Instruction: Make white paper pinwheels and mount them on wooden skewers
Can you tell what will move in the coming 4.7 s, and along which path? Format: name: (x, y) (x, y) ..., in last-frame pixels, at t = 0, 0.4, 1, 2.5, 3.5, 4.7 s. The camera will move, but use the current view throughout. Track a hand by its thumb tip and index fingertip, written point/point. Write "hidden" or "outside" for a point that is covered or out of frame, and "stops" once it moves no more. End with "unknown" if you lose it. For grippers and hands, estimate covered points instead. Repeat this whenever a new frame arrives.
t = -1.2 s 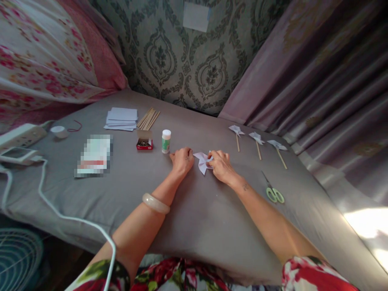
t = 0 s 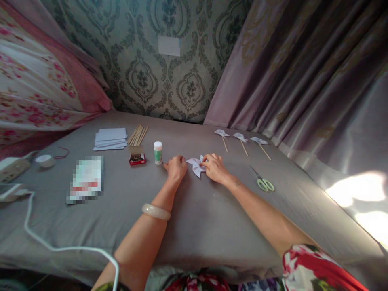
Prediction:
white paper pinwheel: (198, 166) (196, 167) (200, 167) (205, 177) stops
left hand: (183, 158)/(185, 160) (183, 159)/(184, 161) (188, 162)/(190, 160) (184, 175)/(183, 174) (129, 156)/(127, 154) (136, 158)/(138, 159)
right hand: (206, 166)/(199, 168) (203, 165)/(199, 170) (210, 163)/(202, 165) (208, 183)/(205, 182) stops

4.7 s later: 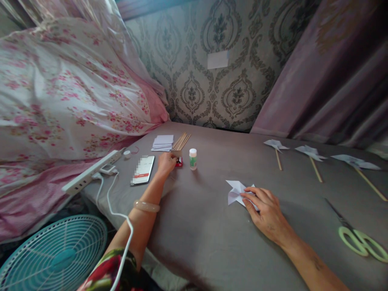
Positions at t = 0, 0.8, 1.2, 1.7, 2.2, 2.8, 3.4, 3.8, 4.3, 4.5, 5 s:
white paper pinwheel: (239, 192) (239, 192) (238, 192) (241, 195) (256, 197) (256, 197) (256, 197) (256, 197) (256, 197) (256, 197) (259, 198)
small metal thumbtack: hidden (177, 151) (180, 151) (206, 165) (253, 195) (254, 195) (251, 195) (250, 194) (254, 192) (260, 189) (259, 189)
left hand: (176, 159)/(178, 161) (179, 152)/(177, 151) (181, 153)/(181, 151) (205, 166)/(206, 161) (257, 196)/(252, 188) (257, 196)/(252, 196) (255, 198)/(253, 197) (250, 197)/(251, 197) (237, 186)/(237, 187) (226, 181)/(222, 185) (239, 190)/(236, 194)
right hand: (244, 200)/(239, 196) (245, 200)/(240, 195) (244, 200)/(240, 194) (249, 196)/(244, 190) (259, 201)/(254, 196) (257, 198)/(253, 199) (255, 197)/(253, 198) (252, 197)/(251, 196) (255, 192)/(253, 193) (260, 189)/(258, 187) (260, 190)/(257, 189)

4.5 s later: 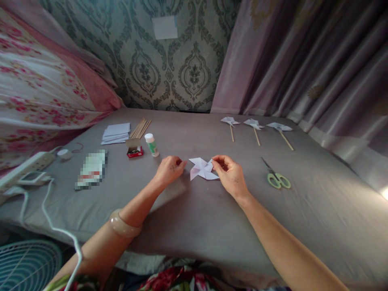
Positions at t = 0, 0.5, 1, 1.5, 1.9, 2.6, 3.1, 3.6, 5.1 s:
white paper pinwheel: (202, 169) (206, 169) (207, 156) (200, 151) (197, 150) (196, 150) (198, 151) (200, 150) (193, 168)
left hand: (186, 161)/(184, 166) (199, 167)/(197, 171) (204, 155)/(197, 158) (206, 160)/(204, 158) (206, 160)/(209, 159) (206, 163)/(210, 160) (208, 166)/(210, 160) (208, 166)/(210, 164) (206, 172)/(207, 172)
right hand: (212, 162)/(211, 161) (212, 162)/(211, 162) (212, 161)/(210, 162) (211, 163)/(208, 163) (211, 163)/(209, 163) (211, 163)/(210, 164) (211, 164)/(210, 164) (210, 163)/(215, 155) (205, 172)/(207, 174)

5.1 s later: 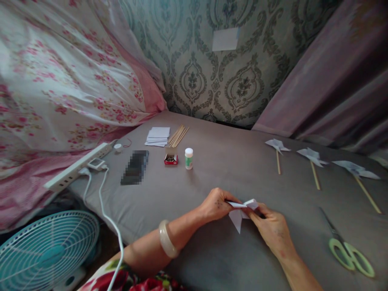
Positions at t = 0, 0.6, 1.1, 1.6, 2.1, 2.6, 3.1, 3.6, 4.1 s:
left hand: (245, 208)/(245, 205) (245, 207)/(245, 207) (247, 206)/(245, 204) (247, 205)/(244, 204) (182, 183)/(182, 178) (145, 174)/(137, 168) (155, 153)/(153, 150) (177, 136)/(178, 136) (181, 136)/(181, 135)

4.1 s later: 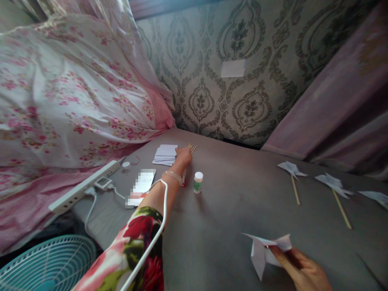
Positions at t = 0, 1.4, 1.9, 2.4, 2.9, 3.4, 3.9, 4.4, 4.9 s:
white paper pinwheel: (266, 248) (295, 243) (369, 267) (275, 209) (260, 207) (278, 238) (277, 239) (291, 200) (304, 201)
small metal thumbtack: (267, 247) (296, 242) (284, 225) (273, 208) hidden hidden hidden (291, 201) (301, 203)
wooden skewer: hidden (223, 165) (284, 214) (249, 205) (239, 199) (249, 243) (247, 243) (236, 205) (249, 212)
left hand: (189, 155)/(190, 153) (226, 182)/(224, 182) (297, 219)/(291, 220) (282, 223)/(267, 207) (264, 214)/(257, 210) (277, 241)/(275, 230) (275, 237)/(273, 230) (238, 187)/(248, 189) (257, 207)/(254, 209)
right hand: (270, 246)/(264, 242) (308, 249)/(293, 241) (330, 241)/(328, 248) (280, 211)/(270, 204) (263, 211)/(260, 208) (283, 234)/(278, 229) (283, 234)/(277, 230) (293, 204)/(290, 198) (305, 207)/(298, 203)

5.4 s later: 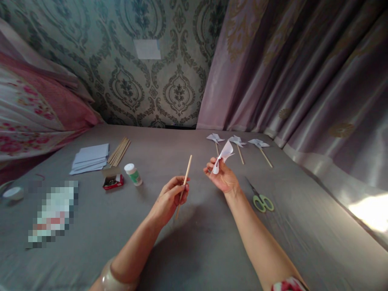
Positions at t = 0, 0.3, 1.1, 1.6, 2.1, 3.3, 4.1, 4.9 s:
white paper pinwheel: (222, 157) (225, 159) (222, 163) (218, 167) (218, 168) (217, 169) (216, 169) (203, 162)
wooden skewer: (184, 184) (188, 185) (194, 185) (198, 185) (199, 186) (199, 186) (199, 187) (191, 190)
left hand: (188, 186)/(189, 180) (193, 186)/(193, 180) (196, 189)/(197, 181) (198, 190)/(200, 184) (199, 191)/(202, 185) (199, 191)/(201, 186) (199, 192)/(202, 186) (196, 188)/(196, 185)
right hand: (220, 160)/(217, 160) (223, 161)/(219, 162) (220, 165)/(219, 164) (216, 170)/(215, 167) (214, 168)/(215, 168) (214, 169)/(215, 170) (214, 169)/(215, 170) (203, 162)/(203, 162)

